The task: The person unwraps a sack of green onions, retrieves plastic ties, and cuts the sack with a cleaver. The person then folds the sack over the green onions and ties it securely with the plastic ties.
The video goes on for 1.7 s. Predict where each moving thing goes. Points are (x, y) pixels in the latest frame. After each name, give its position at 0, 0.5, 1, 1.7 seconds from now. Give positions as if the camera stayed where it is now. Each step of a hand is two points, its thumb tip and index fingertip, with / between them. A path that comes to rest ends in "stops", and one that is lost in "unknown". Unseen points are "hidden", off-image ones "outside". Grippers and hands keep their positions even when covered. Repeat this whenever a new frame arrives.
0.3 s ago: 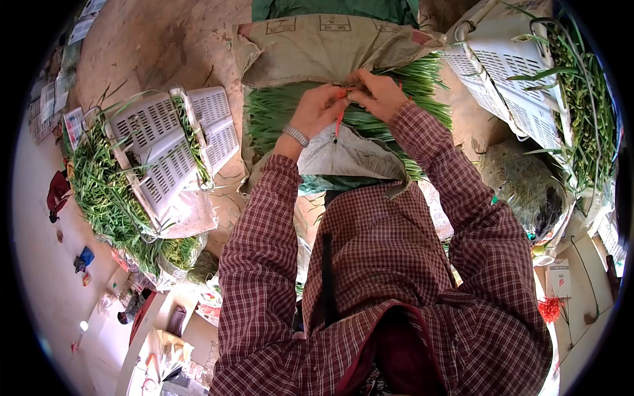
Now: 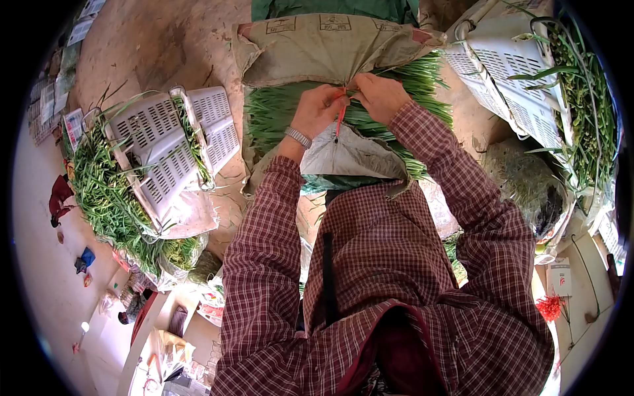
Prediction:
right hand: (355, 94)/(358, 86) (352, 116)/(356, 112) (347, 110)/(355, 109) (345, 110)/(354, 106)

